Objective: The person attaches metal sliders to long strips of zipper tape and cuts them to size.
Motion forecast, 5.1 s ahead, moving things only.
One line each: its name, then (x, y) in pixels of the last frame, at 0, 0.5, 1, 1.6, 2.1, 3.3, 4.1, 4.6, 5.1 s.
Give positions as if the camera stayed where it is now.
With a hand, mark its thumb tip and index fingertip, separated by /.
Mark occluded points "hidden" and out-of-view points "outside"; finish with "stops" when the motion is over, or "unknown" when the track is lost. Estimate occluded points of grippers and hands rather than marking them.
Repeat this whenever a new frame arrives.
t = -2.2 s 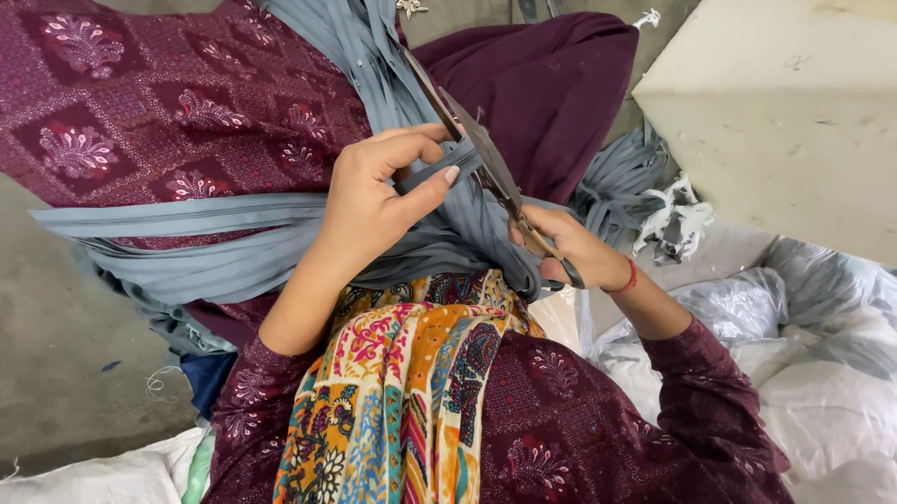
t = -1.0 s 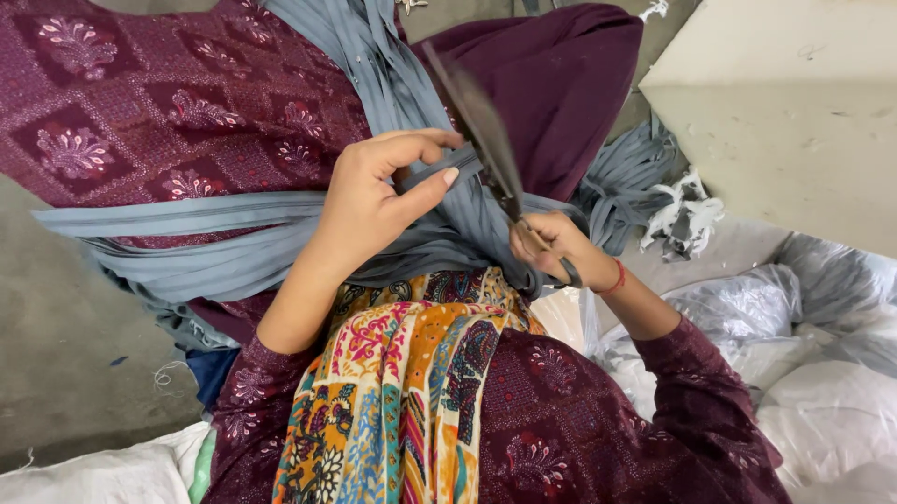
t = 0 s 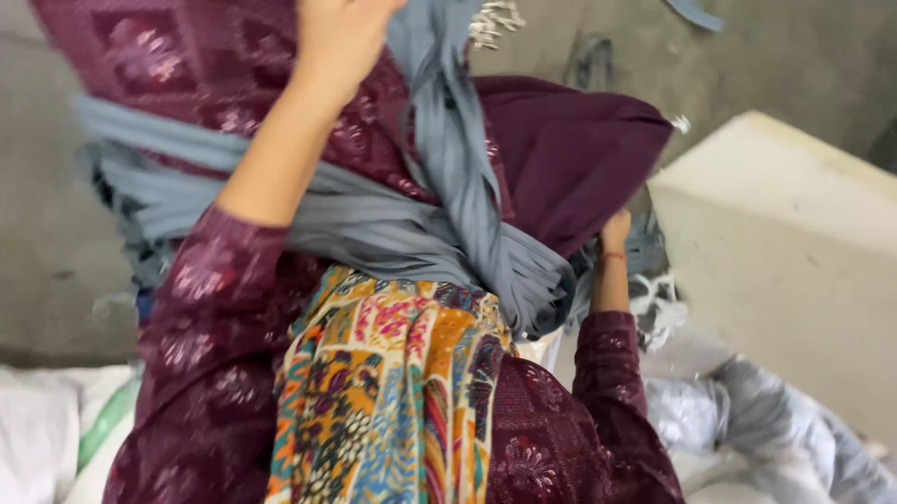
large metal scissors: (673, 95) (652, 43) stops
grey zipper tape strip: hidden hidden (293, 166) (286, 184) (347, 135) (399, 55) (402, 53) (404, 67) (411, 84)
small metal zipper slider: hidden hidden hidden hidden hidden hidden hidden (431, 64) (444, 86)
left hand: outside/(379, 4) (278, 153)/(284, 119) (228, 154)/(258, 159) (262, 198)/(281, 218) (318, 104)/(331, 92) (394, 77)/(401, 87) (431, 102)/(430, 89) (426, 96)/(424, 88) (432, 114)/(430, 107)
right hand: (611, 197)/(600, 201) (657, 142)/(664, 133) (306, 174)/(296, 152) (301, 191)/(314, 180) (380, 185)/(396, 178) (401, 96)/(412, 87) (463, 24)/(471, 16) (448, 69)/(447, 59) (435, 122)/(427, 101)

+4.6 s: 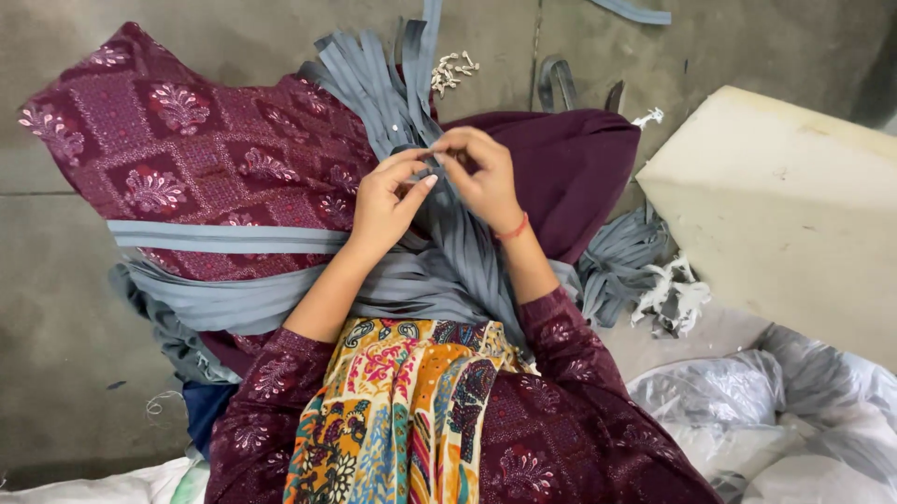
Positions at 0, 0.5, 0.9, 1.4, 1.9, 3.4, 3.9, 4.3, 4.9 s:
small metal zipper slider: (430, 151) (443, 166) (452, 176) (465, 171) (440, 183) (430, 178) stops
left hand: (429, 178)/(426, 170) (436, 191)/(432, 185) (436, 190)/(429, 181) (437, 196)/(432, 192) (434, 192)/(432, 185) (430, 183)/(429, 171) stops
right hand: (444, 153)/(443, 146) (438, 195)/(430, 180) (450, 180)/(448, 170) (456, 175)/(456, 166) (449, 185)/(446, 176) (445, 186)/(448, 186) (443, 191)/(448, 193) stops

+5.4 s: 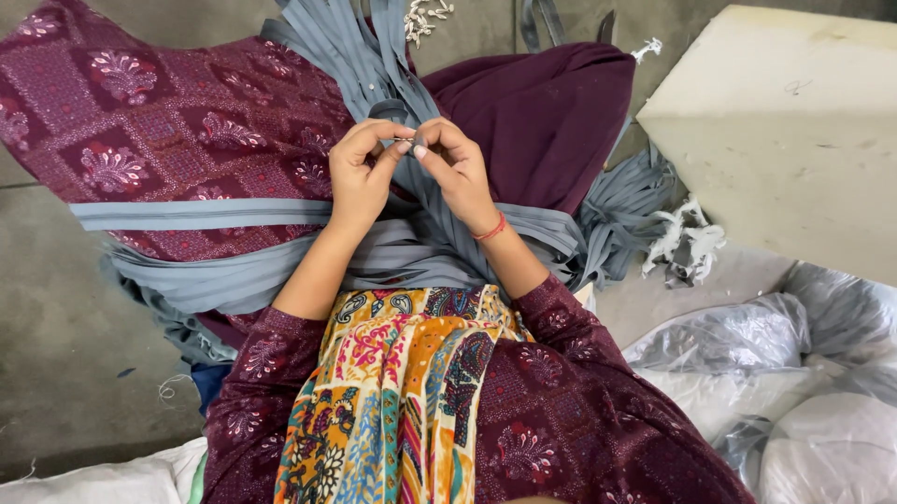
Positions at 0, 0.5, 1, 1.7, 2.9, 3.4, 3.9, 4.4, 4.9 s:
grey zipper tape strip: (390, 112) (389, 111) (387, 110) (387, 111) (375, 125) (381, 123) (365, 141) hidden hidden
small metal zipper slider: (406, 140) (409, 140) (411, 145) (410, 145) (417, 178) (410, 152) hidden hidden hidden
left hand: (408, 144)/(406, 133) (407, 144)/(408, 135) (408, 146)/(406, 137) (409, 146)/(408, 134) (417, 173)/(421, 160) (405, 158)/(404, 154) (277, 102)/(283, 107) (319, 208)/(330, 201) (379, 278)/(388, 275)
right hand: (420, 151)/(423, 154) (420, 151)/(423, 154) (420, 147)/(422, 150) (420, 148)/(424, 149) (421, 163)/(438, 150) (412, 159)/(417, 178) (440, 171)/(446, 190) (330, 219)/(327, 196) (334, 212)/(317, 194)

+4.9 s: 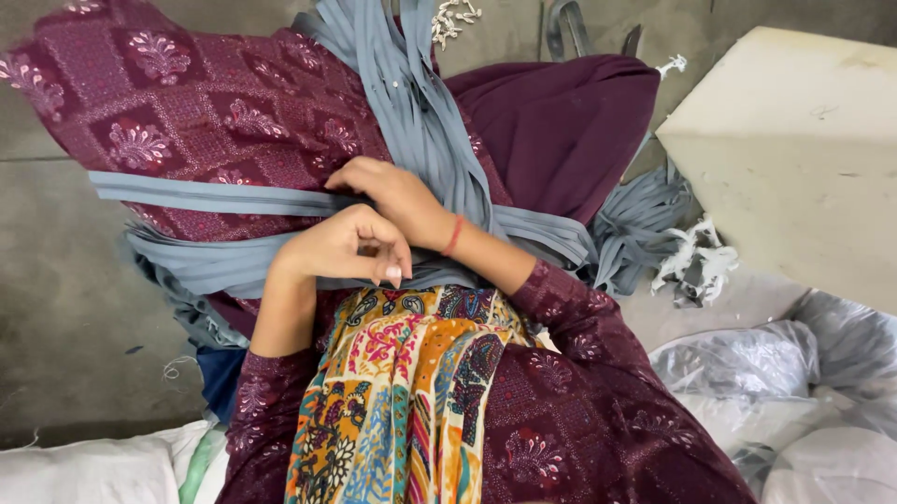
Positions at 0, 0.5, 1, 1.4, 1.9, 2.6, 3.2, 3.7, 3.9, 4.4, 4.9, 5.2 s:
grey zipper tape strip: (245, 199) (339, 144) (376, 119) (393, 134) (386, 144) (404, 141) (404, 158) (422, 157) (429, 171) (441, 174) (420, 161) (426, 183)
small metal zipper slider: hidden hidden hidden hidden hidden hidden (476, 34) (432, 134) (428, 158) (437, 155) (445, 152) (447, 144)
left hand: (395, 276)/(403, 275) (390, 173)/(391, 169) (357, 112)/(383, 100) (396, 137)/(411, 128) (382, 134)/(387, 145) (407, 146)/(410, 139) (407, 157)/(411, 148) (420, 163)/(426, 152) (431, 177)/(431, 167) (433, 177)/(432, 164) (415, 162)/(408, 153) (422, 179)/(422, 175)
right hand: (355, 208)/(339, 189) (407, 186)/(417, 179) (422, 166)/(430, 140) (401, 138)/(406, 128) (394, 144)/(399, 137) (420, 64)/(424, 54) (477, 36)/(484, 31) (445, 126)/(440, 122) (441, 158)/(433, 151) (445, 177)/(434, 160) (438, 158)/(438, 148) (439, 148)/(439, 138)

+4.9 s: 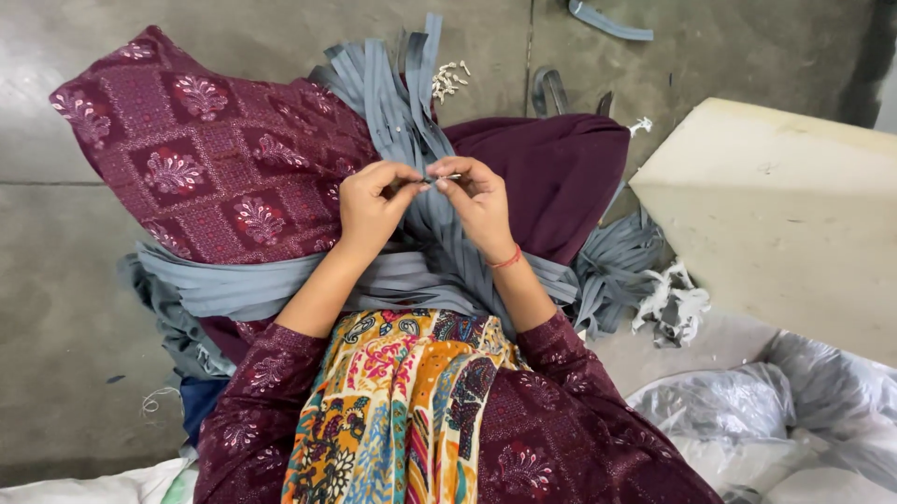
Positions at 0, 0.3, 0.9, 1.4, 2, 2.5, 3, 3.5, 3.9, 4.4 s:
grey zipper tape strip: (425, 183) (429, 203) (424, 184) (426, 186) (427, 186) (425, 179) stops
small metal zipper slider: (447, 176) (448, 170) (432, 180) (433, 183) (431, 181) (420, 183) (419, 174) stops
left hand: (420, 184)/(414, 176) (426, 200)/(426, 196) (425, 188)/(421, 183) (426, 189)/(423, 182) (427, 187)/(423, 181) (426, 188)/(425, 179) (417, 178)/(420, 169) stops
right hand: (440, 182)/(441, 173) (441, 174)/(441, 165) (438, 183)/(437, 175) (441, 184)/(436, 177) (440, 181)/(435, 174) (433, 175)/(433, 165) (429, 188)/(430, 182) stops

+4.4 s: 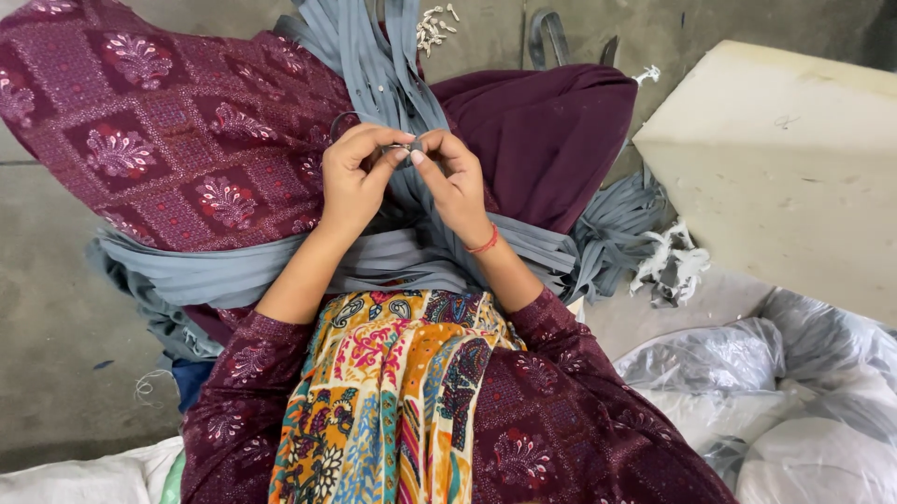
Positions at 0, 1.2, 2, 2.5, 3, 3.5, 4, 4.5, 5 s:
left hand: (404, 151)/(404, 138) (404, 154)/(401, 142) (407, 155)/(402, 144) (409, 159)/(405, 140) (413, 160)/(405, 144) (410, 168)/(410, 133) (410, 162)/(402, 145) stops
right hand: (416, 155)/(418, 157) (419, 155)/(420, 157) (419, 157)/(417, 158) (420, 158)/(420, 157) (419, 157)/(423, 158) (424, 158)/(435, 141) (419, 158)/(422, 145) (414, 163)/(419, 162) (418, 159)/(420, 157)

